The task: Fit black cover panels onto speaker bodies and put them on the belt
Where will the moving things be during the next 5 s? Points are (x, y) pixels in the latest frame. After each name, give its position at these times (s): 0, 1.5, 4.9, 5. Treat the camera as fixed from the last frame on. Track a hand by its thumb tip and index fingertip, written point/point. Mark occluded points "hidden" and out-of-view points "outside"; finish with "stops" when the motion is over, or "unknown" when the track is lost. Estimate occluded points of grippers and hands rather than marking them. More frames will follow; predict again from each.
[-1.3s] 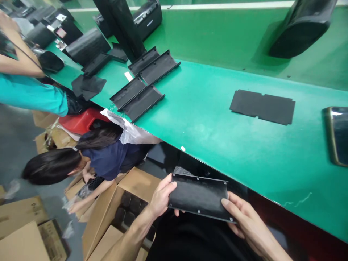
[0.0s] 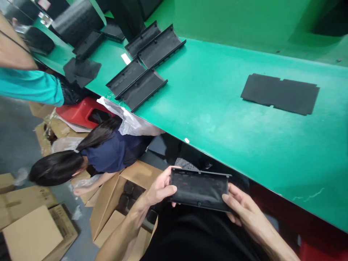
black curved cover panel: (199, 190) (186, 171) (181, 196) (182, 197)
right hand: (221, 191)/(218, 194) (233, 165)/(224, 182) unknown

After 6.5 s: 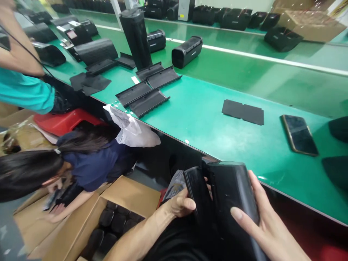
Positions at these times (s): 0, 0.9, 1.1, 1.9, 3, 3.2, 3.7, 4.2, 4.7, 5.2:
black curved cover panel: (198, 197) hidden hidden (195, 219) (200, 217) (197, 220) (208, 227) hidden hidden hidden
black speaker body: (233, 207) (211, 194) (210, 194) (200, 206) (202, 207) (198, 207) (205, 205) (202, 213) (204, 215) (207, 221)
left hand: (196, 209)/(207, 181) (205, 215)/(216, 187) (204, 211)/(213, 184) (176, 200)/(175, 177) (183, 188)/(181, 177) (183, 192)/(181, 175) (187, 240)/(189, 187) (179, 214)/(179, 184) (183, 219)/(180, 183) (186, 225)/(183, 189)
right hand: (232, 198)/(250, 171) (210, 202)/(227, 170) (209, 199)/(225, 167) (225, 222)/(220, 201) (212, 209)/(206, 195) (201, 211)/(194, 187) (249, 224)/(225, 179) (227, 234)/(222, 198) (227, 228)/(223, 202) (228, 236)/(224, 207)

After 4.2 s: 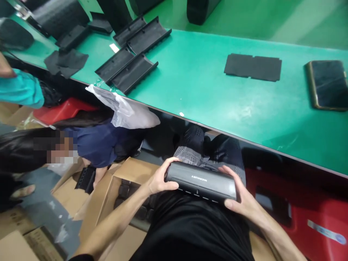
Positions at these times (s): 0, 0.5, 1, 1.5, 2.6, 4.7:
black speaker body: (201, 183) (203, 184) (205, 190) (205, 189) (205, 193) hidden
left hand: (178, 186)/(178, 160) (182, 190)/(179, 159) (184, 194)/(182, 164) (181, 192)/(182, 168) (170, 173)/(173, 152) unknown
right hand: (225, 198)/(222, 169) (225, 194)/(223, 172) (226, 200)/(224, 176) (224, 201)/(225, 177) (223, 197)/(222, 165) (224, 37)/(220, 64)

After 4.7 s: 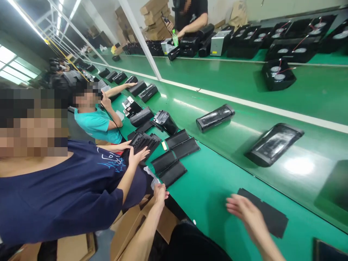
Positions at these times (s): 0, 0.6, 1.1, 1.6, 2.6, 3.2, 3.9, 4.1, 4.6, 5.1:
black curved cover panel: (173, 174) (182, 184) (235, 225) (247, 241) (253, 248) (255, 250) (253, 248) (252, 247) stops
right hand: (237, 195)/(236, 198) (194, 179)/(194, 182) (258, 225)/(252, 228) (270, 252)/(269, 257) (280, 258)/outside outside (280, 260)/(270, 251) outside/(269, 248) outside/(272, 248) outside/(271, 245)

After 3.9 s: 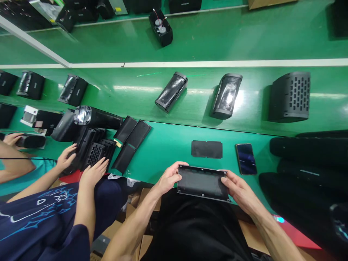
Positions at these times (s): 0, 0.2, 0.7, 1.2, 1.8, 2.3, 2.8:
black curved cover panel: (203, 183) (202, 183) (202, 182) (203, 181) (201, 179) stops
right hand: (220, 177)/(216, 175) (220, 177)/(215, 173) (221, 178)/(216, 172) (220, 178)/(215, 171) (217, 175)/(213, 169) (216, 174)/(211, 168) (218, 175)/(215, 170)

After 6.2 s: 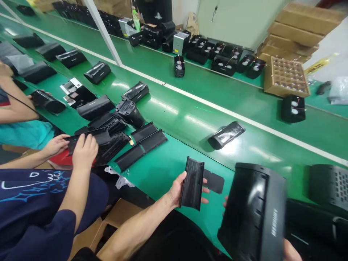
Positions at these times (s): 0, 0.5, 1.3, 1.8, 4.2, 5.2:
black curved cover panel: (192, 183) (192, 188) hidden hidden (215, 218) hidden
black speaker body: hidden (224, 212) (210, 204) (207, 190) (217, 210) (213, 216)
left hand: (185, 171)/(206, 182) (186, 175)/(204, 186) (199, 190)/(210, 179) (202, 182)/(203, 174) (194, 186)/(194, 179) (182, 207)/(183, 181)

